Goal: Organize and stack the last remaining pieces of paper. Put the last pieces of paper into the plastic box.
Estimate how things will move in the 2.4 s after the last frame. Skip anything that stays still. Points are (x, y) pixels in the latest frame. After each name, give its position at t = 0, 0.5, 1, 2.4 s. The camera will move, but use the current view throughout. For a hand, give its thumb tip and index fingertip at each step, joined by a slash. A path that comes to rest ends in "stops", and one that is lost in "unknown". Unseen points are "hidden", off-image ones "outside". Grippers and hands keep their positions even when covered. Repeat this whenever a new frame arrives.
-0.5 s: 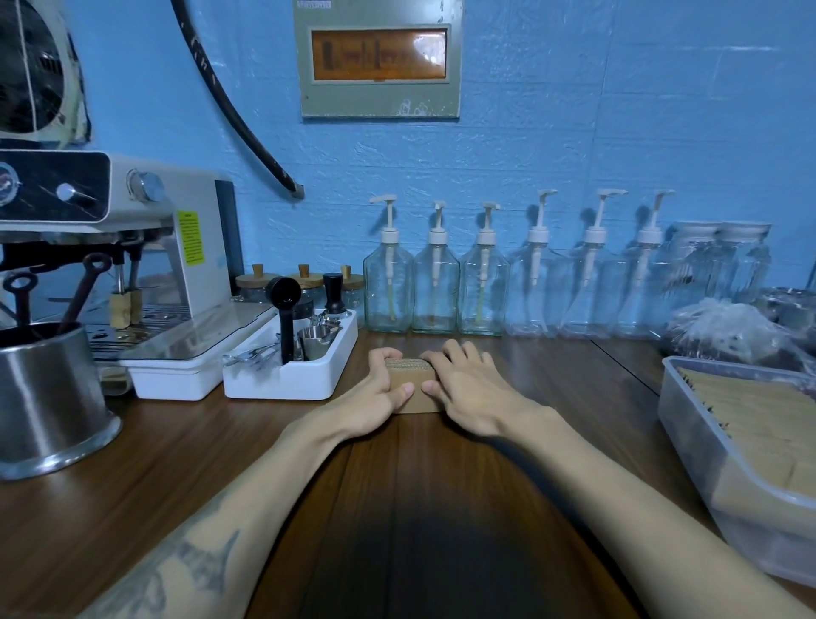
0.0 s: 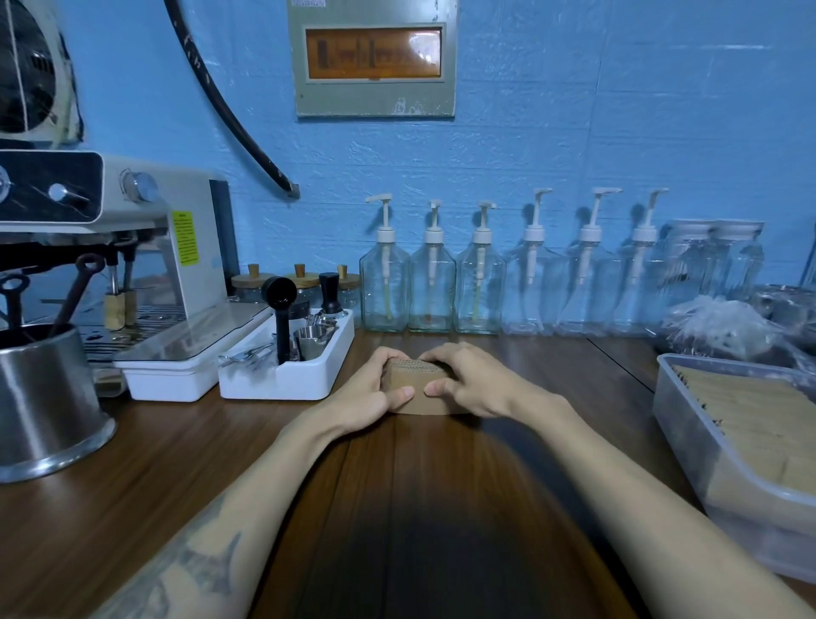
stack of brown paper sleeves: (423, 387) (433, 392) (559, 363) (795, 432)
left hand: (412, 388)/(411, 362) (417, 418)/(405, 367) (508, 423)/(492, 375) (695, 436)/(694, 419)
right hand: (423, 383)/(417, 353) (440, 391)/(436, 361) (575, 364)/(572, 328) (808, 422)/(783, 423)

